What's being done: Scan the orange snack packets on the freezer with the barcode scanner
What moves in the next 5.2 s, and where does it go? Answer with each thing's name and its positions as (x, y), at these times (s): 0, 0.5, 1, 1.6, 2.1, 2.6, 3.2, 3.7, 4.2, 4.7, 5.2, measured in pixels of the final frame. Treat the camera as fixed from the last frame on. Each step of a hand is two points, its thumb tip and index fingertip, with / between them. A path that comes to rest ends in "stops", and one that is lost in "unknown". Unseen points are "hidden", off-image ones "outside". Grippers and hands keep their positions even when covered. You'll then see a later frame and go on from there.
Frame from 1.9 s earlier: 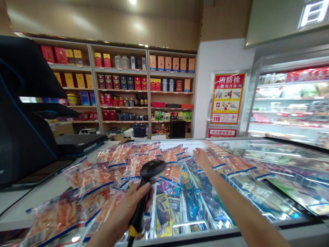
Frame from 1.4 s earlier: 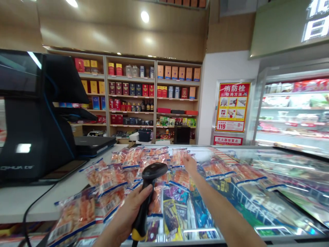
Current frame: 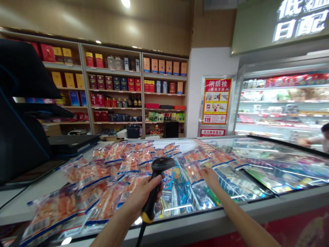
black and yellow barcode scanner: (157, 183) (141, 182) (128, 186) (129, 183) (133, 181) (133, 182) (132, 184) (138, 187) (152, 184) (150, 180) (149, 180)
orange snack packet: (165, 167) (165, 167) (164, 168) (159, 170) (164, 173) (168, 171) (173, 150) (177, 146) (187, 147) (198, 152) (209, 164)
left hand: (161, 176)/(161, 184) (147, 176)/(147, 183) (134, 179)/(138, 183) (135, 176)/(136, 181) (138, 175)/(138, 181) (139, 175)/(139, 181) (137, 179)/(138, 185) (142, 183)/(142, 189) (157, 179)/(155, 186) (156, 174)/(155, 181) (155, 174)/(154, 182)
right hand: (201, 170)/(201, 173) (198, 160)/(201, 160) (167, 168)/(172, 171) (166, 175)/(162, 168) (165, 178)/(164, 168) (170, 170)/(176, 166) (179, 150)/(178, 150) (183, 146)/(184, 145) (192, 147)/(192, 147) (205, 151)/(204, 151) (212, 161)/(214, 157)

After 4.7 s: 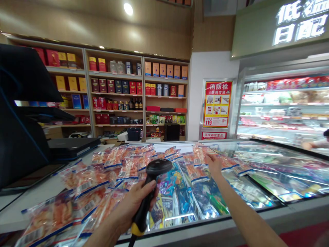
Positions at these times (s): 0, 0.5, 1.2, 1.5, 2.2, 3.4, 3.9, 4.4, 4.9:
black and yellow barcode scanner: (151, 188) (150, 188) (133, 186) (129, 182) (136, 198) (158, 190) (141, 181) (137, 185) (154, 189)
orange snack packet: (200, 156) (212, 169) (208, 170) stops
orange snack packet: (173, 154) (173, 154) (173, 154) (169, 153) (173, 150) (231, 169) (230, 175) stops
orange snack packet: hidden hidden hidden hidden hidden (179, 154) (172, 153) (169, 147) (181, 150)
left hand: (157, 181)/(156, 189) (155, 180)/(154, 189) (137, 181)/(139, 189) (134, 178)/(135, 186) (142, 190)/(142, 200) (165, 183)/(163, 190) (145, 177)/(146, 187) (143, 179)/(144, 188) (160, 184)/(160, 191)
right hand: (207, 156)/(206, 155) (215, 166)/(217, 161) (180, 152)/(182, 155) (175, 151)/(177, 155) (182, 156)/(181, 157) (236, 167)/(237, 163) (180, 154)/(183, 156) (181, 150)/(181, 150) (189, 152)/(188, 153)

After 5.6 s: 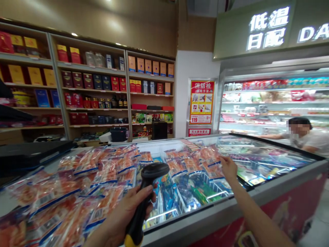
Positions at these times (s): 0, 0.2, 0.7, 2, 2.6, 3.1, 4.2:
black and yellow barcode scanner: (147, 193) (152, 194) (156, 192) (92, 196) (87, 200) (112, 205) (133, 193)
orange snack packet: (211, 155) (225, 163) (228, 167) (217, 163) stops
orange snack packet: (145, 157) (145, 157) (145, 157) (145, 157) (148, 155) (161, 155) (167, 153)
left hand: (152, 186)/(153, 192) (158, 188)/(159, 195) (162, 186)/(161, 192) (100, 187)/(102, 195) (92, 189)/(99, 193) (118, 198)/(122, 205) (139, 186)/(141, 190)
right hand: (220, 157)/(220, 157) (235, 164)/(234, 165) (239, 168)/(237, 167) (158, 162)/(159, 160) (154, 155)/(154, 158) (169, 158)/(169, 158) (174, 155)/(174, 156)

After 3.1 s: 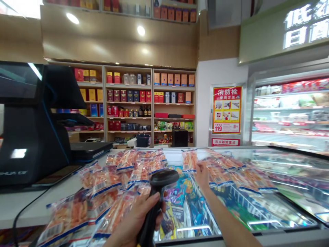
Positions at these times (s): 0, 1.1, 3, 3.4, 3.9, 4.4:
black and yellow barcode scanner: (155, 199) (170, 193) (151, 186) (138, 191) (123, 208) (138, 204)
orange snack packet: hidden hidden (161, 161) (161, 161) (153, 168) (175, 154)
left hand: (160, 193)/(163, 201) (175, 187)/(176, 192) (155, 181)/(155, 188) (144, 184)/(145, 192) (130, 195)/(131, 204) (143, 193)/(145, 202)
right hand: (197, 165)/(197, 165) (203, 163)/(202, 164) (198, 157)/(198, 155) (187, 159)/(188, 157) (159, 164)/(161, 172) (183, 158)/(182, 156)

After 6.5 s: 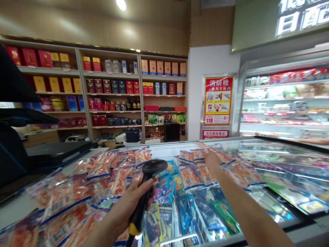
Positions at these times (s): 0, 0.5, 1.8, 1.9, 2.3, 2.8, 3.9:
black and yellow barcode scanner: (147, 189) (113, 198) (115, 217) (121, 215) (131, 216) (146, 203) (139, 189)
orange snack packet: (143, 156) (143, 156) (171, 162) (174, 160) (179, 156) (198, 151) (216, 157)
left hand: (154, 180)/(154, 186) (124, 187)/(123, 196) (124, 203)/(126, 209) (129, 202)/(132, 208) (140, 205)/(141, 215) (153, 192)/(155, 197) (146, 180)/(147, 187)

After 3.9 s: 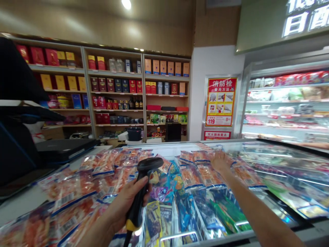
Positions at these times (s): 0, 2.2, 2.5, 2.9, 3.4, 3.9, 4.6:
black and yellow barcode scanner: (142, 186) (124, 234) outside outside outside outside outside
orange snack packet: hidden (178, 163) (181, 169) (194, 194) (198, 219) (193, 203) (187, 230)
orange snack packet: hidden hidden (115, 229) (115, 229) (115, 229) (115, 229) (105, 236)
left hand: (149, 177)/(150, 184) (136, 220)/(135, 226) (145, 237)/outside outside outside outside outside
right hand: (209, 156)/(213, 151) (182, 160)/(183, 162) (185, 163)/(185, 164) (199, 181)/(200, 183) (204, 196)/(204, 202) (200, 189)/(204, 186) (131, 198)/(138, 213)

